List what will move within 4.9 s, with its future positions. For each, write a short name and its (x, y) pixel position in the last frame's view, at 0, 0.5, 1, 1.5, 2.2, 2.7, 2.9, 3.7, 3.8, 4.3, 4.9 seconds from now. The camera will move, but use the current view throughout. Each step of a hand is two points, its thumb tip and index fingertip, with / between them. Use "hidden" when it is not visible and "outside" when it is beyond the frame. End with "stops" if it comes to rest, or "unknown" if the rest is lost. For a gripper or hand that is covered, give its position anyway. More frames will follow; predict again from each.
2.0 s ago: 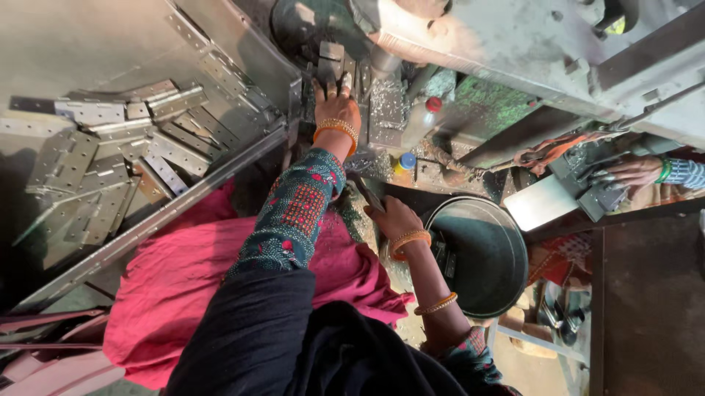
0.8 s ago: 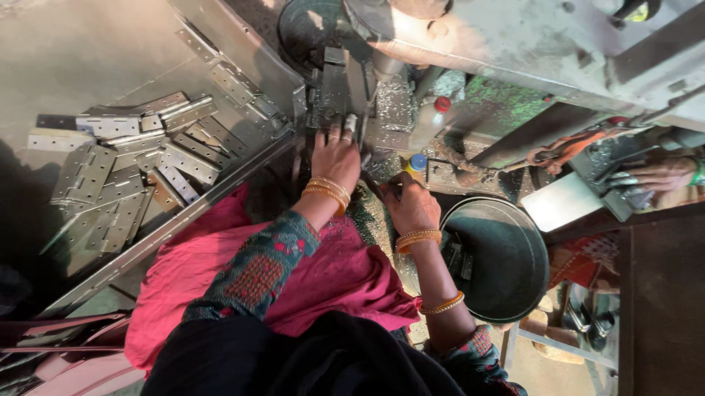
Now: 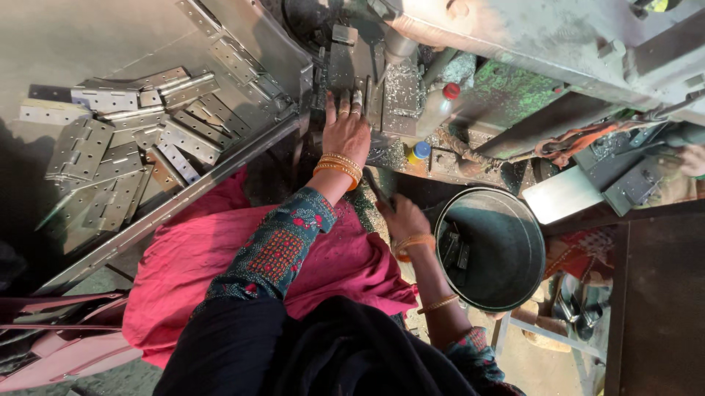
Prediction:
dark metal lever handle: (373, 187) (376, 196) (373, 198) (373, 198) (369, 198) (363, 160) (361, 149) (354, 168) (356, 171) (373, 203) (372, 199)
steel hinge with holes: (360, 95) (364, 77) (363, 81) (363, 70) (355, 69) (167, 87) (192, 78) hidden hidden hidden hidden
steel hinge with holes: (224, 116) (224, 116) (224, 116) (224, 116) (224, 116) (224, 116) (224, 116) (224, 119) (232, 129) (361, 126) (355, 99)
left hand: (364, 123)/(362, 114) (369, 105)/(364, 98) (365, 114)/(360, 116) (363, 106)/(362, 95) (363, 94)/(361, 78) (213, 97)/(163, 62) (207, 64)/(188, 51) (220, 124)/(210, 108) (222, 118)/(226, 105) (358, 158)/(363, 134) (357, 128)/(353, 116)
right hand: (378, 207)/(390, 212) (374, 211)/(389, 212) (370, 213)/(384, 212) (371, 218)/(387, 218) (369, 222)/(383, 219) (388, 172)/(404, 167) (387, 159)/(404, 155) (376, 178)/(393, 179) (377, 184)/(395, 186) (371, 220)/(393, 212) (373, 218)/(388, 215)

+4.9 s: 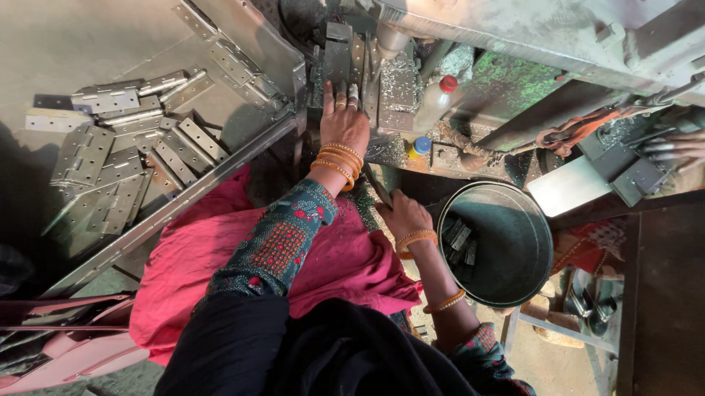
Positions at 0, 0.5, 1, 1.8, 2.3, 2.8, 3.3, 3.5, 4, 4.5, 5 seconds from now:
dark metal lever handle: (377, 187) (378, 182) (378, 182) (378, 191) (375, 189) (375, 193) (377, 167) (382, 172) (378, 170) (377, 193) (375, 196)
steel hinge with holes: (357, 86) (359, 79) (357, 73) (359, 68) (358, 61) (360, 52) (364, 113) (370, 67) (361, 91) (360, 76) (359, 76)
left hand: (360, 115)/(355, 104) (364, 107)/(359, 93) (360, 102)/(358, 93) (359, 97)/(359, 81) (362, 92)/(361, 81) (363, 87)/(361, 65) (361, 128)/(362, 109) (384, 98)/(380, 92) (365, 117)/(359, 94) (377, 104)/(360, 86) (362, 114)/(357, 102)
right hand: (379, 205)/(393, 203) (379, 202)/(398, 206) (380, 202)/(397, 205) (378, 209)/(394, 212) (375, 211)/(389, 214) (372, 211)/(386, 213) (382, 177)/(397, 171) (383, 178)/(399, 173) (374, 186)/(394, 180) (375, 211)/(390, 211) (375, 212)/(387, 211)

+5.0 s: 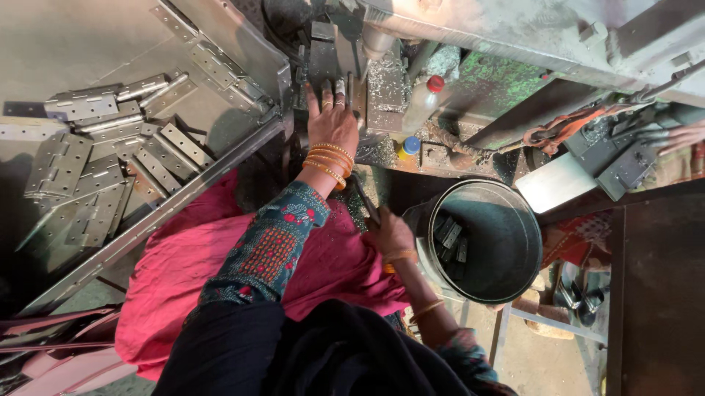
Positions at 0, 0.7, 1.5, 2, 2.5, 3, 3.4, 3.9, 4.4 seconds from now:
dark metal lever handle: (366, 200) (364, 196) (366, 190) (367, 192) (367, 182) (365, 196) (357, 166) (355, 156) (352, 162)
steel hinge with holes: (345, 81) (346, 75) (346, 66) (345, 67) (347, 61) (345, 76) (159, 162) (182, 148) (182, 148)
steel hinge with holes: (216, 65) (216, 65) (216, 65) (216, 65) (216, 65) (216, 65) (216, 65) (213, 57) (200, 90)
left hand: (350, 119)/(344, 107) (348, 107)/(351, 93) (347, 96)/(345, 66) (347, 99)/(344, 92) (351, 88)/(348, 72) (346, 105)/(348, 85) (207, 138)/(192, 119) (221, 78)/(214, 49) (202, 81)/(204, 87)
right hand: (366, 216)/(377, 215) (363, 218)/(376, 219) (367, 206)/(379, 210) (368, 207)/(378, 209) (368, 203)/(387, 206) (367, 216)/(381, 213) (376, 182)/(389, 174) (372, 174)/(384, 170) (368, 179)/(381, 174)

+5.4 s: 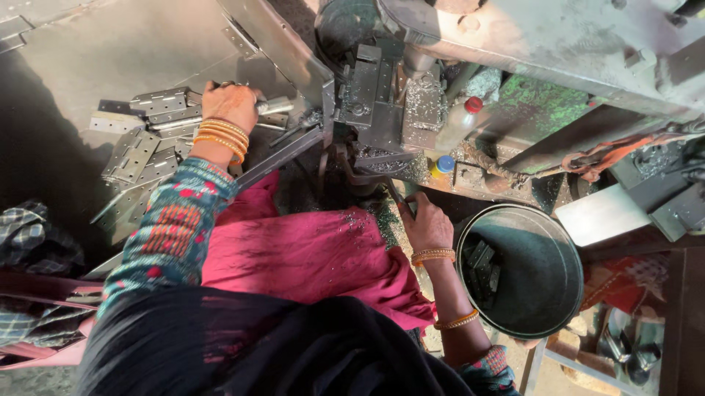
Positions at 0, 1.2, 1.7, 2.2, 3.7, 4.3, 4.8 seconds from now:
dark metal lever handle: (390, 186) (392, 196) (395, 191) (395, 193) (393, 182) (391, 211) (394, 207)
steel hinge with holes: (262, 108) (381, 103) (384, 92) (385, 84) (375, 111) (384, 105) (384, 96)
left hand: (250, 107)/(257, 103) (384, 130)/(386, 110) (384, 127)/(383, 117) (384, 114)/(385, 99) (390, 138)/(382, 108) (384, 133)/(387, 113) (387, 127)/(387, 128)
right hand: (400, 205)/(411, 200) (389, 213)/(408, 212) (395, 213)/(411, 218) (396, 214)/(411, 219) (409, 182)/(417, 176) (389, 233)/(401, 227) (390, 223)/(406, 225)

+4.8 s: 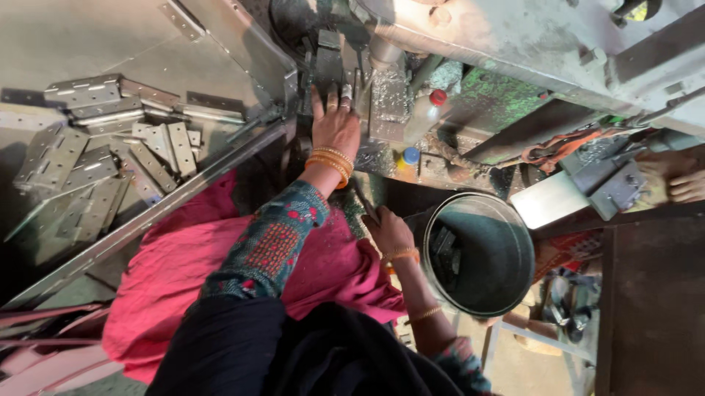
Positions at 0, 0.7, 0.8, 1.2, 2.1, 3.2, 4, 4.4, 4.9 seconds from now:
dark metal lever handle: (363, 201) (364, 188) (364, 195) (365, 188) (357, 165) (367, 182) (360, 209) (361, 205) (363, 203)
steel hinge with holes: (350, 88) (349, 81) (350, 79) (350, 77) (182, 102) hidden hidden hidden hidden
steel hinge with holes: (213, 108) (213, 108) (213, 108) (213, 108) (213, 108) (345, 100) (345, 103) (347, 93) (348, 83)
left hand: (354, 120)/(354, 121) (349, 113)/(349, 110) (352, 109)/(350, 102) (350, 108)/(349, 102) (209, 107)/(214, 93) (349, 134)/(350, 114) (349, 128)/(344, 124) (350, 120)/(347, 108) (349, 118)/(348, 110)
right hand: (361, 218)/(376, 219) (370, 208)/(385, 213) (368, 212)/(384, 214) (370, 209)/(383, 214) (380, 161)/(395, 157) (373, 189)/(386, 175) (359, 230)/(371, 226) (358, 226)/(371, 223) (362, 223)/(378, 223)

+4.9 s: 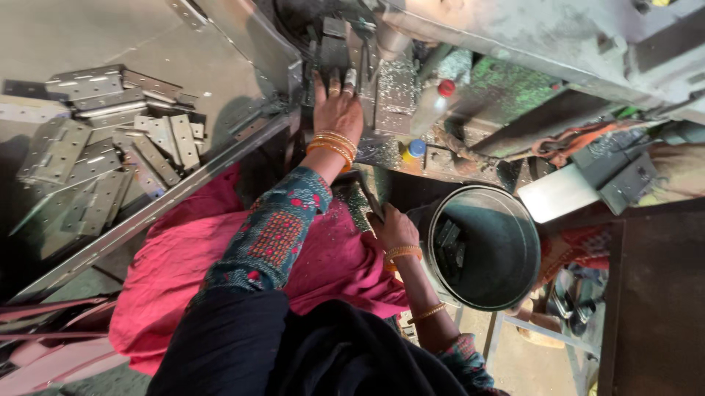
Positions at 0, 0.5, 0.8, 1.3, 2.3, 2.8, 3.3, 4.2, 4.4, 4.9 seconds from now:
dark metal lever handle: (369, 196) (369, 196) (369, 190) (369, 185) (369, 183) (373, 177) (376, 180) (371, 183) (368, 198) (368, 198)
steel hinge with holes: (355, 73) (354, 69) (356, 66) (355, 65) (358, 53) (346, 114) (358, 87) (355, 76) (355, 75) (355, 68)
left hand: (355, 109)/(354, 100) (356, 99)/(352, 91) (354, 102)/(354, 97) (356, 102)/(353, 97) (355, 87)/(359, 73) (353, 137)/(347, 116) (373, 105)/(365, 100) (358, 107)/(353, 98) (358, 107)/(354, 91) (358, 103)/(355, 85)
right hand: (368, 216)/(384, 216) (366, 213)/(381, 217) (371, 205)/(385, 211) (371, 206)/(384, 210) (372, 210)/(385, 213) (377, 190)/(396, 178) (373, 185)/(389, 179) (373, 203)/(386, 204) (369, 216)/(382, 216) (364, 219)/(378, 219)

